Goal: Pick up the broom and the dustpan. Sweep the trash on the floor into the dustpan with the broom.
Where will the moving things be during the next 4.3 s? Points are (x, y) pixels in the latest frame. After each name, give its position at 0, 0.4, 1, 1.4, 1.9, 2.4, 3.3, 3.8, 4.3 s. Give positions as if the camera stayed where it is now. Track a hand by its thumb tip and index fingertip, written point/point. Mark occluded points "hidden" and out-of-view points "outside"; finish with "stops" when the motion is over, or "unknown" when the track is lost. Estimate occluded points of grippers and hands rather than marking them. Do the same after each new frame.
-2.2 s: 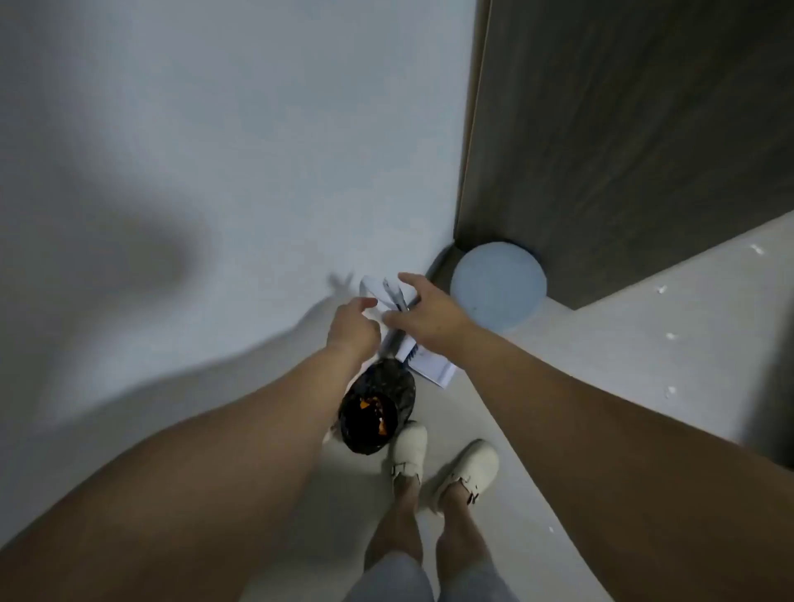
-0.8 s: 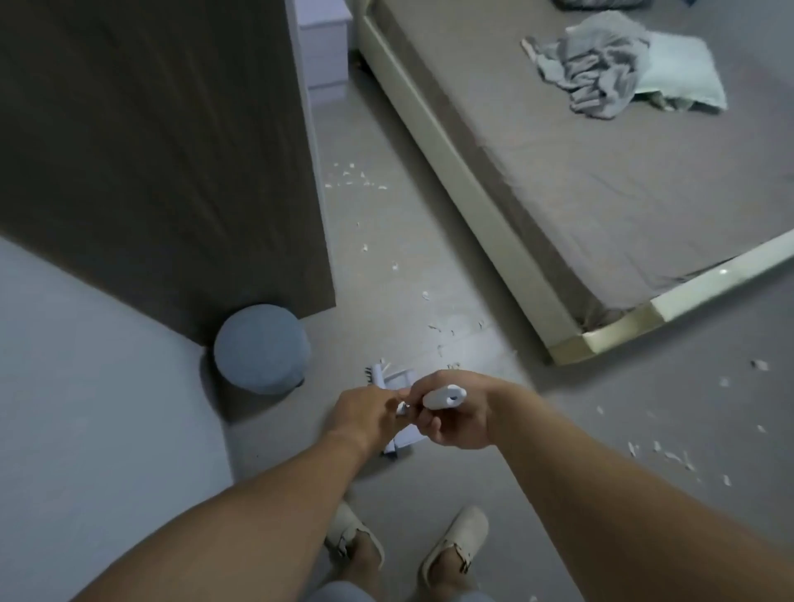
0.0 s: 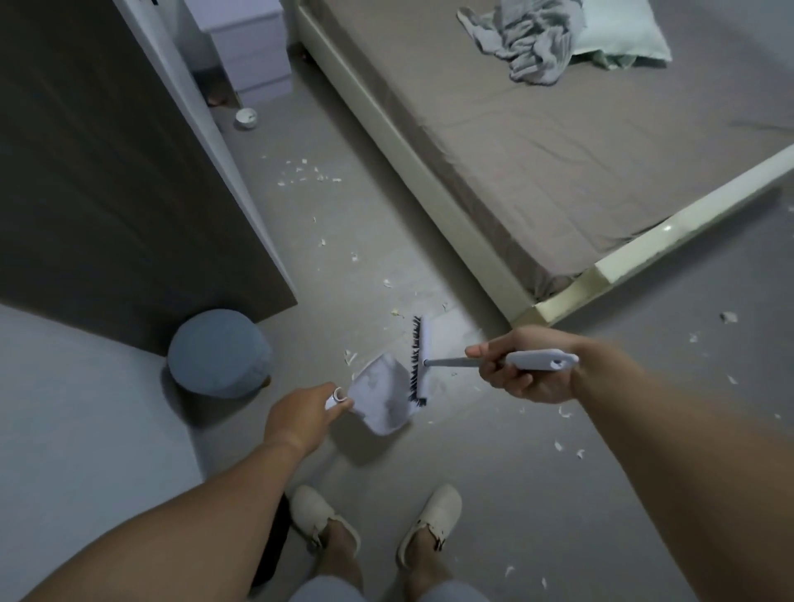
long-handled lavender broom: (447, 362) (442, 388) (426, 398) (363, 353) (337, 357) (336, 363) (356, 383) (466, 443) (416, 450)
long-handled lavender dustpan: (380, 395) (382, 416) (335, 433) (304, 390) (288, 381) (283, 376) (299, 386) (372, 419) (395, 423)
left hand: (350, 398)/(334, 407) (332, 423)/(319, 438) (300, 444)/(296, 455) (282, 405)/(275, 415) (264, 394)/(258, 394) (257, 413)/(253, 409) (271, 412)/(267, 410) (340, 430)/(342, 426) (365, 436)/(365, 429)
right hand: (479, 357)/(477, 360) (464, 402)/(460, 406) (452, 459)/(446, 458) (400, 407)/(387, 410) (365, 400)/(360, 403) (382, 397)/(375, 404) (400, 447)/(387, 440) (489, 528)/(476, 524) (461, 528)/(449, 518)

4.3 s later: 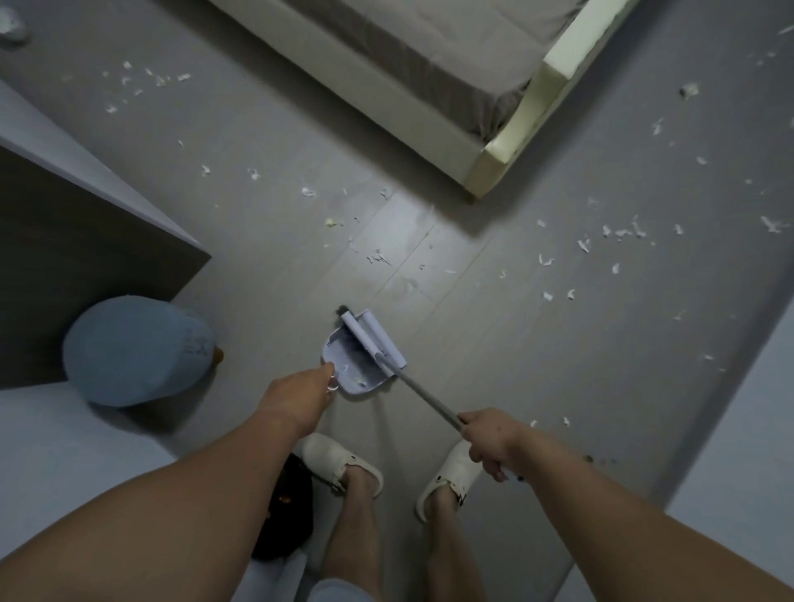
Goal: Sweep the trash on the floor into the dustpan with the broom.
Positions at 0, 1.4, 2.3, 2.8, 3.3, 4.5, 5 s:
long-handled lavender broom: (399, 374) (463, 198) (380, 229) (354, 225) (310, 178) (250, 198) (241, 263)
long-handled lavender dustpan: (355, 361) (375, 260) (347, 274) (316, 260) (287, 263) (254, 291) (210, 354)
left hand: (331, 385)/(329, 376) (331, 293)/(324, 292) (318, 311)/(313, 314) (303, 305)/(303, 309) (272, 304)/(274, 311) (233, 346)/(233, 359) (187, 412)/(192, 425)
right hand: (480, 441)/(464, 433) (479, 236)/(473, 227) (436, 283)/(433, 278) (387, 250)/(384, 255) (360, 213)/(365, 223) (333, 214)/(332, 229) (306, 315)/(301, 304)

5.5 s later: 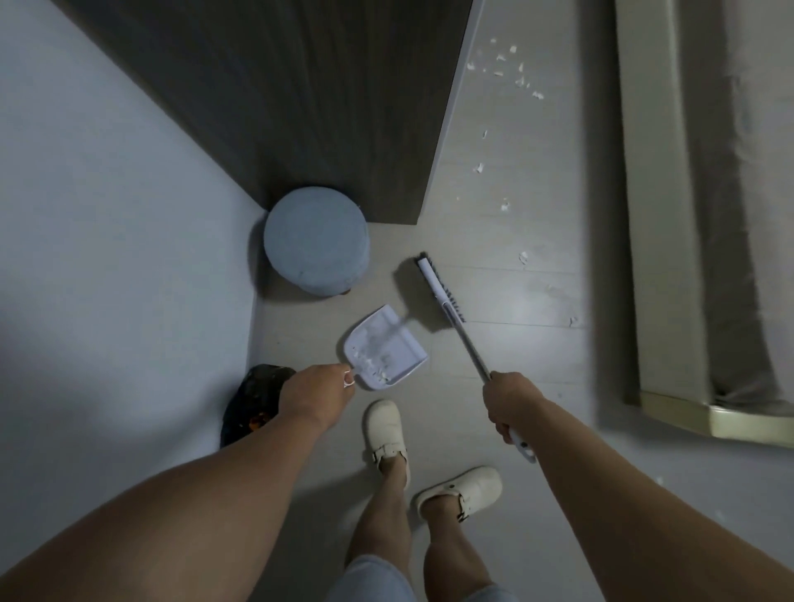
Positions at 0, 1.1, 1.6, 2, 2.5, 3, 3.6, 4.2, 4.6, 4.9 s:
long-handled lavender broom: (459, 326) hidden (668, 244) (655, 231) (638, 215) (590, 231) (560, 197) (523, 246) (470, 308) (471, 281)
long-handled lavender dustpan: (382, 350) (560, 265) (578, 244) (568, 238) (556, 237) (533, 234) (446, 255) (428, 316) (407, 322) (397, 322)
left hand: (348, 375)/(341, 383) (521, 268)/(505, 275) (546, 247)/(533, 254) (528, 249)/(518, 255) (523, 247)/(513, 254) (500, 257)/(493, 263) (412, 302)/(406, 311) (382, 345)/(371, 359) (362, 360)/(355, 366) (360, 347)/(354, 355)

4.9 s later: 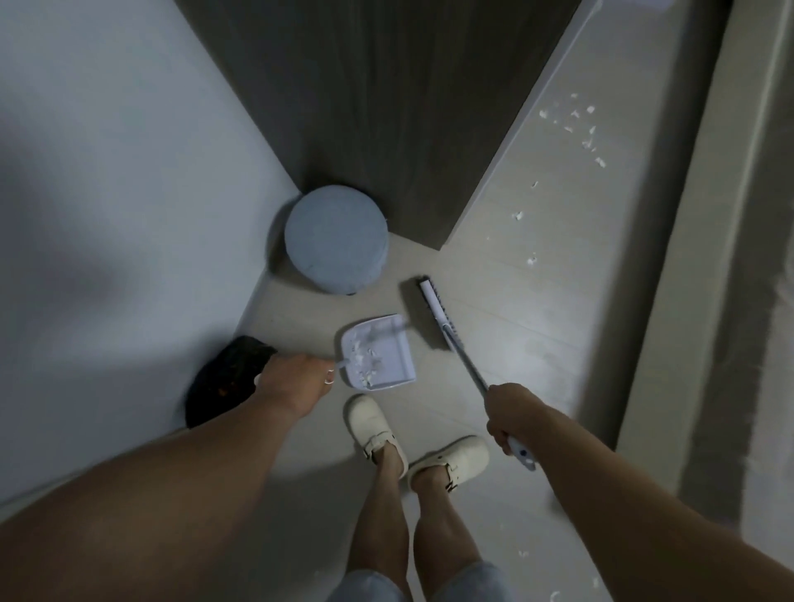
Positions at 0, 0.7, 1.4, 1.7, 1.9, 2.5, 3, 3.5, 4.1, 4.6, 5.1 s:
long-handled lavender broom: (455, 343) (540, 306) (707, 201) (665, 188) (663, 185) (613, 205) (640, 165) (584, 200) (584, 212) (719, 122) (729, 72)
long-handled lavender dustpan: (375, 354) (429, 318) (577, 234) (575, 227) (573, 222) (560, 222) (537, 221) (522, 226) (523, 230) (619, 165) (634, 128)
left hand: (330, 368)/(323, 372) (380, 339)/(372, 343) (547, 248)/(532, 254) (541, 243)/(529, 254) (543, 238)/(529, 249) (530, 241)/(519, 249) (505, 251)/(496, 258) (489, 254)/(484, 263) (498, 255)/(493, 264) (587, 196)/(577, 207) (609, 130)/(592, 140)
right hand: (480, 429)/(487, 418) (582, 358)/(568, 357) (740, 255)/(740, 253) (670, 253)/(686, 242) (713, 234)/(717, 230) (654, 229)/(633, 237) (679, 198)/(661, 209) (632, 238)/(626, 245) (638, 246)/(642, 244) (773, 180)/(762, 192) (743, 121)/(746, 119)

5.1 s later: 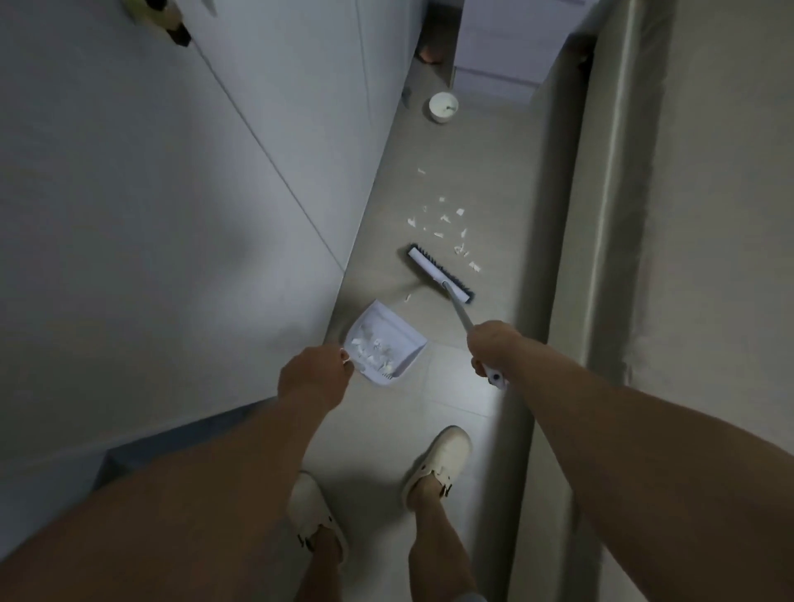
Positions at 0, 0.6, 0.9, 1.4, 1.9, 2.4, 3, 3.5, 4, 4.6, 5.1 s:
long-handled lavender broom: (453, 297) (453, 308) (459, 299) (568, 236) (511, 218) (484, 195) (483, 128) (450, 155) (434, 177) (416, 194) (456, 101)
long-handled lavender dustpan: (382, 344) (394, 338) (404, 332) (445, 272) (430, 245) (419, 231) (393, 204) (399, 197) (396, 202) (385, 205) (397, 165)
left hand: (346, 357)/(336, 362) (346, 349)/(341, 355) (344, 344)/(341, 353) (394, 274)/(386, 289) (393, 234)/(385, 240) (379, 225)/(376, 229) (367, 216)/(360, 228) (362, 198)/(356, 210) (351, 199)/(348, 212) (347, 206)/(345, 217) (363, 167)/(356, 179)
right hand: (476, 349)/(470, 355) (482, 364)/(480, 367) (530, 341)/(524, 345) (612, 314)/(605, 317) (537, 260)/(530, 271) (507, 245)/(507, 248) (520, 166)/(517, 165) (500, 179)/(497, 190) (468, 201)/(467, 211) (464, 230)/(467, 237) (502, 142)/(501, 146)

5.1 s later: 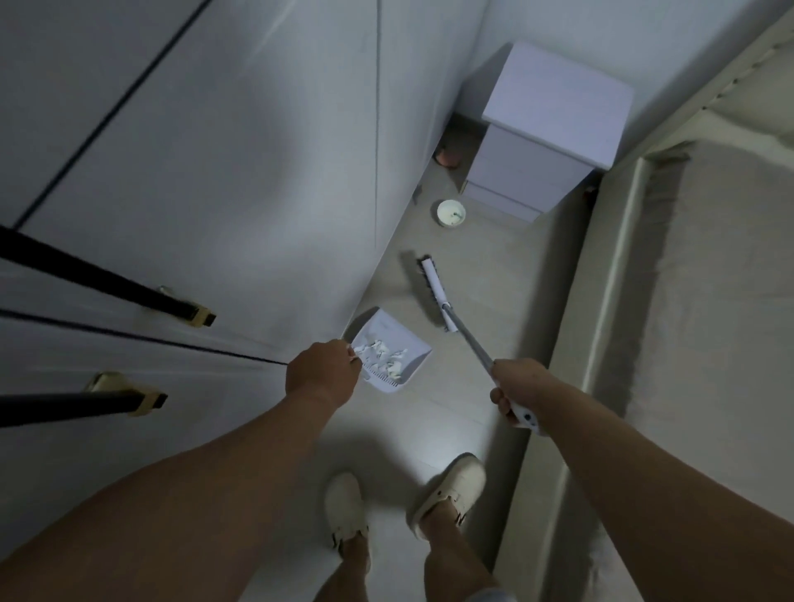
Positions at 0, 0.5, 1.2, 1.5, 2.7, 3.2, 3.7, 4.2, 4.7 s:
long-handled lavender broom: (457, 320) (490, 233) (483, 217) (471, 251) (482, 167) (481, 152) (480, 138) (479, 162) (490, 185)
long-handled lavender dustpan: (388, 351) (421, 280) (432, 265) (430, 267) (440, 211) (434, 201) (437, 198) (442, 205) (446, 211)
left hand: (353, 353)/(345, 357) (398, 278)/(388, 285) (404, 269)/(395, 277) (405, 268)/(395, 277) (419, 208)/(410, 217) (422, 213)/(414, 223) (425, 211)/(417, 222) (419, 208)/(410, 219) (426, 210)/(416, 219)
right hand: (496, 376)/(494, 385) (514, 268)/(516, 266) (522, 254)/(523, 264) (524, 284)/(526, 293) (520, 183)/(512, 181) unknown

